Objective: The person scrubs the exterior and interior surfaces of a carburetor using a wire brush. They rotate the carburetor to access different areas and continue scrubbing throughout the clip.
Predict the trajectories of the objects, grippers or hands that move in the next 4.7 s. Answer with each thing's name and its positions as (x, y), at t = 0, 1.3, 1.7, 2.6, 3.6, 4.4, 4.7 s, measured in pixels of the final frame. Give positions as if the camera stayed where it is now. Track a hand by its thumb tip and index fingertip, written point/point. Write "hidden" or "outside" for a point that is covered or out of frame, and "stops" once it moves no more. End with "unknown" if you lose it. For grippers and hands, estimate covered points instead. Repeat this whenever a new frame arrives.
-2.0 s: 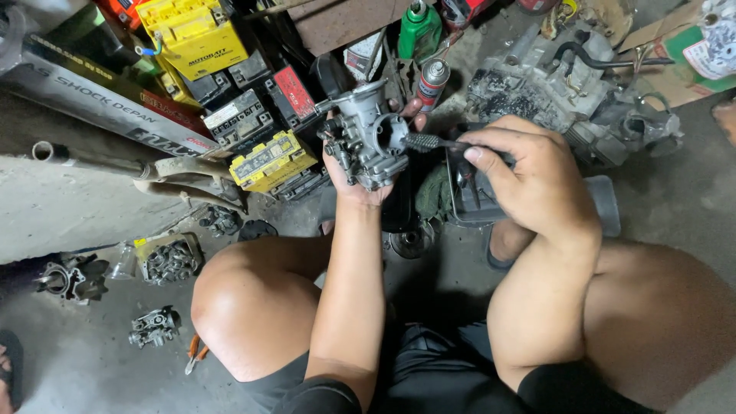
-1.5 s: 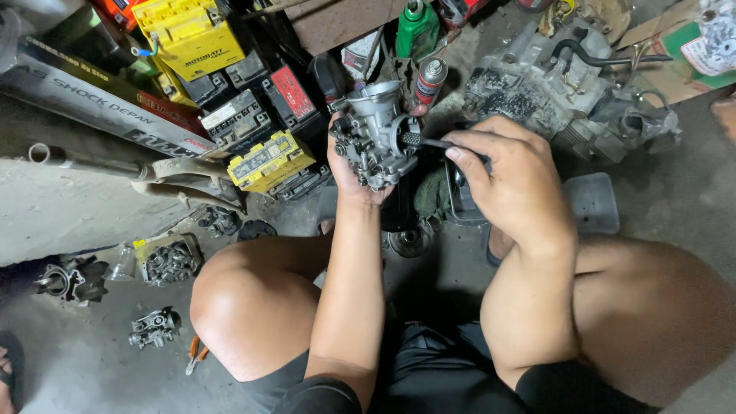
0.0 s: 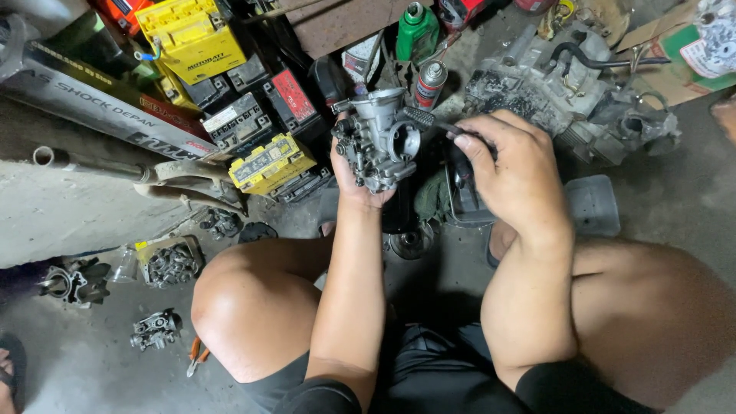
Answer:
silver metal carburetor: (376, 138) (401, 157) (402, 157) (374, 141) (360, 120) (371, 118) (375, 115)
small black wire brush: (452, 129) (448, 151) (453, 149) (459, 137) (426, 149) (437, 156) (434, 147)
left hand: (376, 91)/(411, 98) (381, 107)/(405, 117) (387, 102)/(414, 116) (344, 98)/(381, 99) (319, 87)/(360, 78) (320, 90)/(366, 84) (332, 105)/(362, 99)
right hand: (459, 133)/(455, 128) (455, 151)/(450, 146) (461, 148)/(456, 142) (470, 141)/(465, 138) (430, 155)/(427, 149) (441, 153)/(435, 149) (438, 151)/(434, 142)

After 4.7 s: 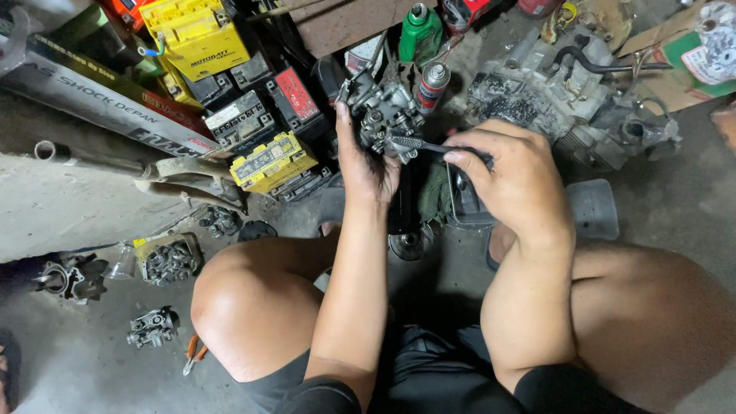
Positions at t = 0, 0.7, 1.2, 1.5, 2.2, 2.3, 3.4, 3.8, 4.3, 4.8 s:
silver metal carburetor: (383, 115) (380, 112) (382, 111) (383, 111) (386, 115) (387, 117) (393, 121) stops
small black wire brush: (443, 148) (429, 157) (443, 141) (450, 137) (467, 130) (462, 136) (460, 151) (463, 153) (467, 138) (476, 141)
left hand: (340, 104)/(369, 99) (335, 95)/(344, 90) (342, 97)/(341, 97) (348, 102)/(343, 101) (354, 106)/(340, 97) (354, 105)/(346, 98) (349, 81)/(389, 84) (351, 83)/(395, 86) (355, 83)/(397, 84) (357, 83)/(406, 88)
right hand: (447, 152)/(443, 143) (437, 155)/(429, 150) (449, 143)/(444, 137) (456, 140)/(449, 133) (479, 131)/(469, 126) (474, 135)/(465, 130) (464, 151)/(459, 140) (468, 153)/(464, 143) (473, 138)/(467, 131) (485, 135)/(478, 131)

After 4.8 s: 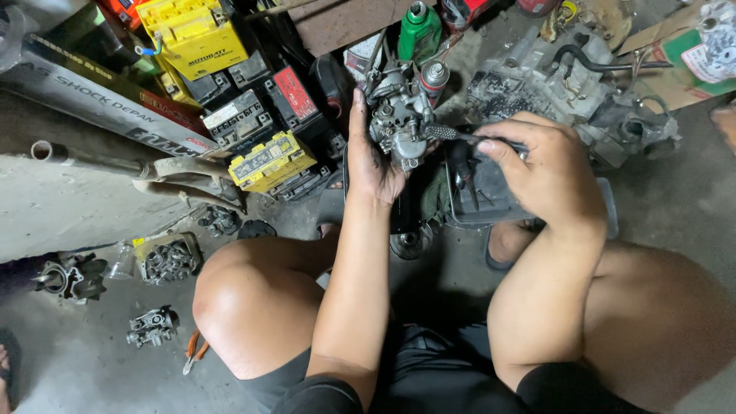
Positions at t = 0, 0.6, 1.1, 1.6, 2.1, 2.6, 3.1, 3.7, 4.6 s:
silver metal carburetor: (397, 118) (403, 121) (402, 122) (401, 128) (401, 131) (370, 118) (368, 115) (362, 121) (370, 125)
small black wire brush: (475, 140) (479, 142) (481, 147) (483, 151) (473, 142) hidden hidden (468, 116) (441, 152)
left hand: (355, 82)/(405, 87) (363, 93)/(410, 89) (364, 95)/(405, 85) (360, 95)/(406, 84) (365, 99)/(418, 91) (302, 103)/(378, 90) (314, 106)/(371, 92) (302, 103)/(359, 88) (317, 102)/(373, 89)
right hand: (484, 134)/(477, 130) (485, 143)/(482, 132) (489, 151)/(484, 141) (493, 153)/(488, 144) (482, 145)/(475, 135) (421, 166)/(422, 162) (402, 168)/(402, 168) (478, 121)/(479, 116) (446, 155)/(444, 145)

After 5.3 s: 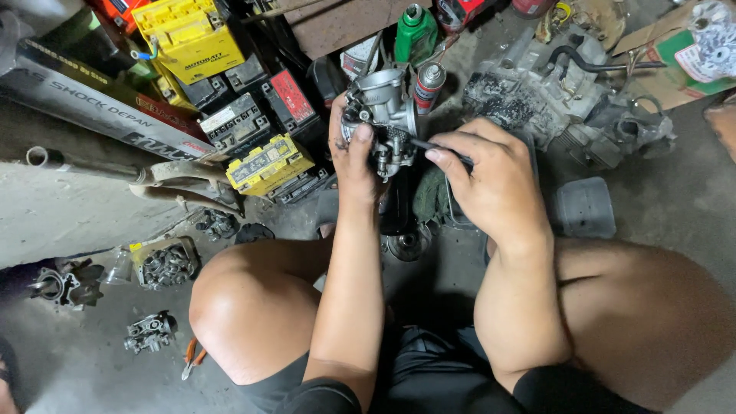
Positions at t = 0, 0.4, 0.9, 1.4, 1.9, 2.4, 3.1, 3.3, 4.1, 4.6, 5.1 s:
silver metal carburetor: (381, 120) (369, 117) (376, 115) (383, 118) (386, 118) (378, 126) (384, 132) (388, 133) (391, 137) (393, 141) (406, 143)
small black wire brush: (425, 145) (440, 146) (444, 142) (448, 153) (453, 141) (451, 157) (446, 171) (434, 164) (435, 172) (427, 171) (442, 166)
left hand: (369, 123)/(359, 88) (359, 121)/(343, 90) (382, 123)/(349, 90) (390, 124)/(356, 89) (394, 129)/(362, 92) (363, 137)/(350, 96) (362, 147)/(362, 94) (363, 147)/(364, 99) (371, 157)/(376, 105) (346, 160)/(382, 108) (352, 149)/(397, 111)
right hand: (433, 149)/(428, 142) (446, 148)/(440, 140) (452, 145)/(446, 137) (454, 154)/(449, 148) (462, 145)/(455, 137) (460, 160)/(453, 154) (456, 170)/(442, 171) (442, 166)/(429, 165) (445, 176)/(433, 171) (441, 172)/(431, 175) (453, 171)/(451, 167)

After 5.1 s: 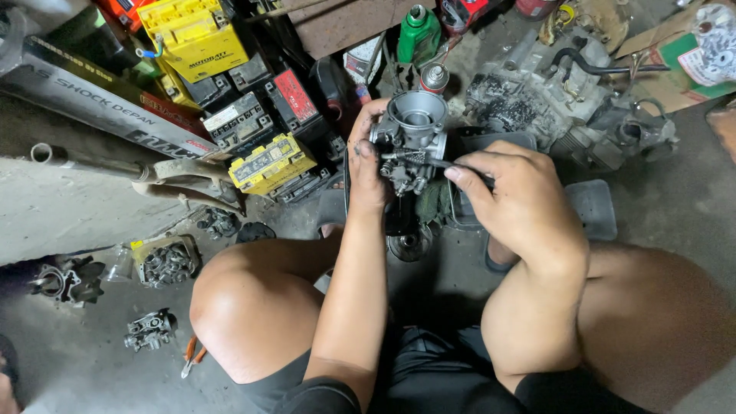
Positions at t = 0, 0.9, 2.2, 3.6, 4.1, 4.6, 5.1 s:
silver metal carburetor: (409, 141) (415, 135) (399, 126) (374, 136) (382, 133) (381, 147) (384, 147)
small black wire brush: (445, 164) (456, 150) (471, 151) (468, 161) (462, 164) (469, 155) (460, 157)
left hand: (356, 147)/(399, 110) (366, 116)/(400, 106) (344, 105)/(374, 96) (327, 108)/(396, 92) (337, 108)/(412, 84) (338, 115)/(419, 87) (343, 112)/(418, 86)
right hand: (456, 170)/(453, 166) (457, 151)/(452, 148) (475, 155)/(475, 153) (475, 162)/(470, 158) (466, 163)/(461, 157) (477, 155)/(469, 151) (464, 156)/(454, 154)

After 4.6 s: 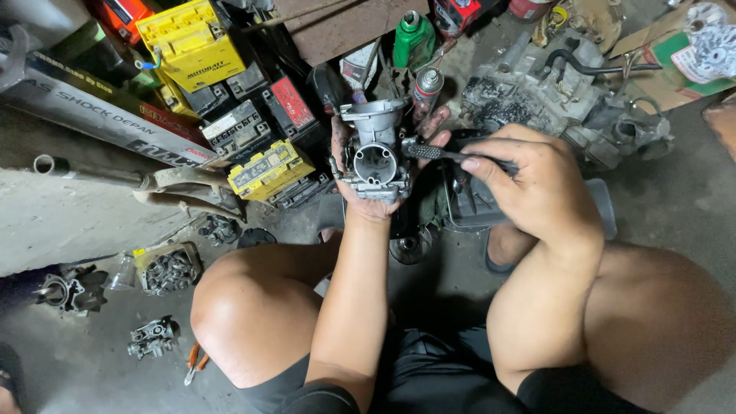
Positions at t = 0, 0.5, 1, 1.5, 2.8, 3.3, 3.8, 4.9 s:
silver metal carburetor: (374, 152) (376, 151) (371, 151) (384, 149) (378, 139) (354, 134) (378, 134) (369, 134)
small black wire brush: (460, 158) (451, 159) (453, 161) (429, 169) hidden (451, 151) (435, 151) (434, 148)
left hand: (330, 121)/(409, 92) (336, 118)/(409, 91) (317, 130)/(378, 93) (349, 153)/(374, 102) (391, 155)/(373, 95) (344, 139)/(333, 89) (379, 145)/(359, 86) (369, 155)/(341, 94)
right hand: (467, 157)/(459, 153) (455, 158)/(445, 156) (459, 159)/(450, 162) (432, 176)/(430, 160) (403, 173)/(407, 169) (460, 155)/(460, 160) (441, 157)/(435, 145) (439, 156)/(436, 145)

